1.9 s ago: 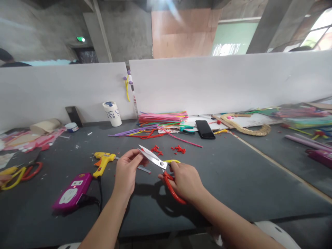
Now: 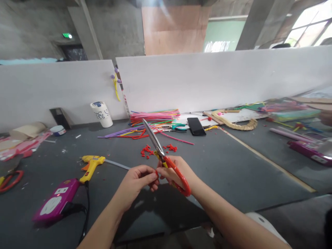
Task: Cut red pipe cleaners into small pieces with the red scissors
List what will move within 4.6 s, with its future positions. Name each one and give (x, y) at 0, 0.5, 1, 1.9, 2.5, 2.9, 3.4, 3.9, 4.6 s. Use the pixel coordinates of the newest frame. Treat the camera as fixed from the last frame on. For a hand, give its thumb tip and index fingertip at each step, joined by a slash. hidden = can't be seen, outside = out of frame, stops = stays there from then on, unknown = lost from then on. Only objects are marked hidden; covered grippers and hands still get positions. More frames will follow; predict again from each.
red and yellow handled scissors: (163, 158) (161, 158) (161, 164) (157, 168) (157, 169) (157, 169) (156, 170) (156, 168) (163, 157)
small red pipe cleaner piece: (157, 174) (156, 173) (140, 159) (133, 155) (132, 155) (132, 155) (131, 156) (133, 156) (157, 175)
left hand: (157, 174)/(159, 179) (158, 172)/(159, 173) (141, 161)/(140, 161) (134, 158)/(134, 157) (134, 158)/(134, 157) (134, 158)/(134, 157) (134, 159)/(133, 157) (134, 158)/(133, 157) (157, 176)/(158, 178)
right hand: (159, 172)/(160, 172) (160, 172)/(161, 173) (154, 176)/(164, 170) (155, 179)/(164, 173) (155, 178)/(164, 174) (154, 178)/(164, 175) (154, 178)/(164, 176) (156, 175)/(166, 177) (159, 172)/(160, 172)

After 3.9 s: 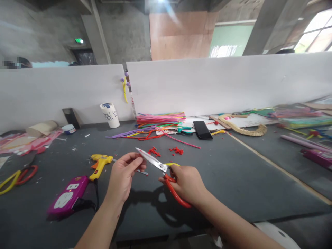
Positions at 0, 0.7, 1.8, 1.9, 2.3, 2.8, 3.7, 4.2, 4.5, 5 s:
red and yellow handled scissors: (163, 169) (171, 159) (170, 162) (168, 166) (166, 173) (166, 173) (165, 174) (174, 158) (170, 159) (174, 154)
small red pipe cleaner piece: (142, 156) (165, 177) (155, 164) (151, 160) (145, 157) (144, 157) (144, 157) (162, 170) (165, 175) (167, 173)
left hand: (143, 159)/(142, 157) (165, 177)/(166, 179) (156, 165)/(155, 166) (152, 162)/(151, 163) (148, 160)/(148, 160) (147, 160)/(147, 159) (147, 160)/(147, 158) (162, 173)/(161, 174) (166, 176)/(165, 179) (166, 177)/(166, 179)
right hand: (163, 177)/(173, 179) (167, 173)/(168, 174) (165, 173)/(171, 173) (164, 178)/(171, 173) (164, 184)/(171, 178) (164, 184)/(171, 180) (163, 182)/(173, 183) (167, 171)/(168, 173) (168, 173)/(168, 174) (169, 169)/(170, 171)

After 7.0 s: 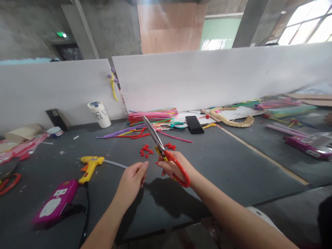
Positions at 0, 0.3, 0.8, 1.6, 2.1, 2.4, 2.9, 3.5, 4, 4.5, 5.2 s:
red and yellow handled scissors: (163, 152) (158, 158) (158, 168) (156, 172) (156, 172) (157, 173) (165, 158) (165, 157) (164, 157) (163, 155) (178, 137)
small red pipe cleaner piece: (157, 164) (155, 170) (138, 159) (131, 159) (131, 160) (130, 160) (152, 168) (157, 172) (156, 172) (154, 169) (165, 148)
left hand: (149, 167)/(147, 177) (154, 171)/(154, 170) (137, 161)/(137, 160) (134, 163)/(132, 159) (134, 163)/(134, 159) (134, 162)/(135, 160) (150, 167)/(150, 169) (155, 170)/(155, 173) (154, 170)/(154, 174) (153, 167)/(152, 171) (165, 146)/(163, 143)
right hand: (158, 164)/(160, 166) (160, 172)/(161, 173) (150, 185)/(159, 172) (150, 192)/(161, 175) (149, 194)/(162, 179) (150, 190)/(164, 181) (158, 171)/(161, 175) (160, 172)/(161, 174) (160, 173)/(160, 174) (160, 167)/(162, 170) (175, 142)/(179, 148)

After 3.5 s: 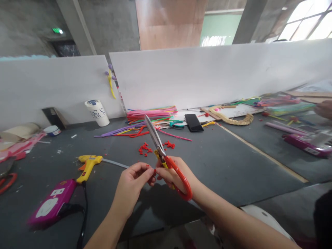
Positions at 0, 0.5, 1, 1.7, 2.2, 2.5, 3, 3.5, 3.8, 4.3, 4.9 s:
red and yellow handled scissors: (163, 156) (163, 156) (162, 154) (177, 136) (173, 136) (169, 142) (168, 142) (169, 139) (160, 147) (158, 155) (163, 151)
small red pipe cleaner piece: (155, 171) (155, 171) (153, 168) (164, 147) hidden hidden hidden hidden hidden hidden hidden
small red pipe cleaner piece: hidden hidden hidden hidden hidden hidden (150, 150) (149, 147) (155, 160) (153, 167) (155, 167)
left hand: (153, 169)/(154, 172) (152, 169)/(153, 173) (152, 167)/(151, 171) (164, 145)/(162, 142) (140, 148)/(142, 148) (142, 155)/(145, 156) (149, 152)/(152, 152) (151, 147)/(151, 149) (154, 162)/(152, 160) (152, 167)/(149, 161) (154, 168)/(154, 171)
right hand: (159, 171)/(160, 174) (159, 172)/(158, 174) (158, 166)/(161, 169) (174, 141)/(178, 147) (171, 143)/(176, 149) (171, 147)/(176, 150) (170, 146)/(175, 149) (168, 145)/(174, 150) (161, 160)/(159, 161) (158, 169)/(158, 169) (158, 167)/(161, 169)

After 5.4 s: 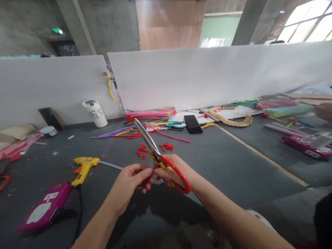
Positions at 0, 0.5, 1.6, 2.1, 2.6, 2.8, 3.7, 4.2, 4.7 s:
small red pipe cleaner piece: (153, 171) (152, 171) (152, 168) (151, 168) (151, 169) (152, 170) (153, 171) (135, 158) (131, 155)
left hand: (151, 169)/(152, 176) (152, 170)/(151, 176) (151, 168)/(151, 173) (150, 168)/(148, 166) (151, 169)/(150, 170) (153, 171)/(151, 171) (152, 175)/(153, 172) (136, 161)/(136, 161) (132, 158)/(131, 157)
right hand: (157, 172)/(157, 173) (155, 171)/(156, 172) (155, 170)/(155, 170) (155, 171)/(154, 172) (155, 167)/(154, 168) (156, 170)/(156, 170) (157, 171)/(156, 172) (156, 171)/(164, 174) (157, 168)/(164, 166)

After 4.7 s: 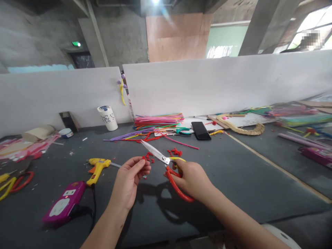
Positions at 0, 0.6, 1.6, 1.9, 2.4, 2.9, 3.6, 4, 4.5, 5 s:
red and yellow handled scissors: (167, 162) (164, 174) (163, 175) (163, 175) (163, 176) (173, 156) (168, 156) (166, 158) (165, 172) (166, 175)
small red pipe cleaner piece: (144, 158) (139, 157) (139, 157) (139, 157) (138, 157) (158, 168) (163, 174) (161, 175) (144, 160) (143, 159)
left hand: (145, 161)/(144, 160) (140, 160)/(141, 158) (140, 159)/(142, 158) (139, 160)/(141, 158) (139, 159)/(140, 157) (158, 169)/(160, 171) (163, 175)/(165, 176) (164, 175)/(163, 177) (144, 162)/(144, 160) (144, 162)/(145, 161)
right hand: (167, 173)/(174, 171) (165, 185)/(173, 184) (164, 188)/(173, 185) (164, 187)/(173, 186) (163, 187)/(174, 187) (165, 171)/(167, 172) (164, 171)/(165, 173) (163, 172)/(167, 175) (165, 186)/(171, 179) (166, 188)/(174, 182)

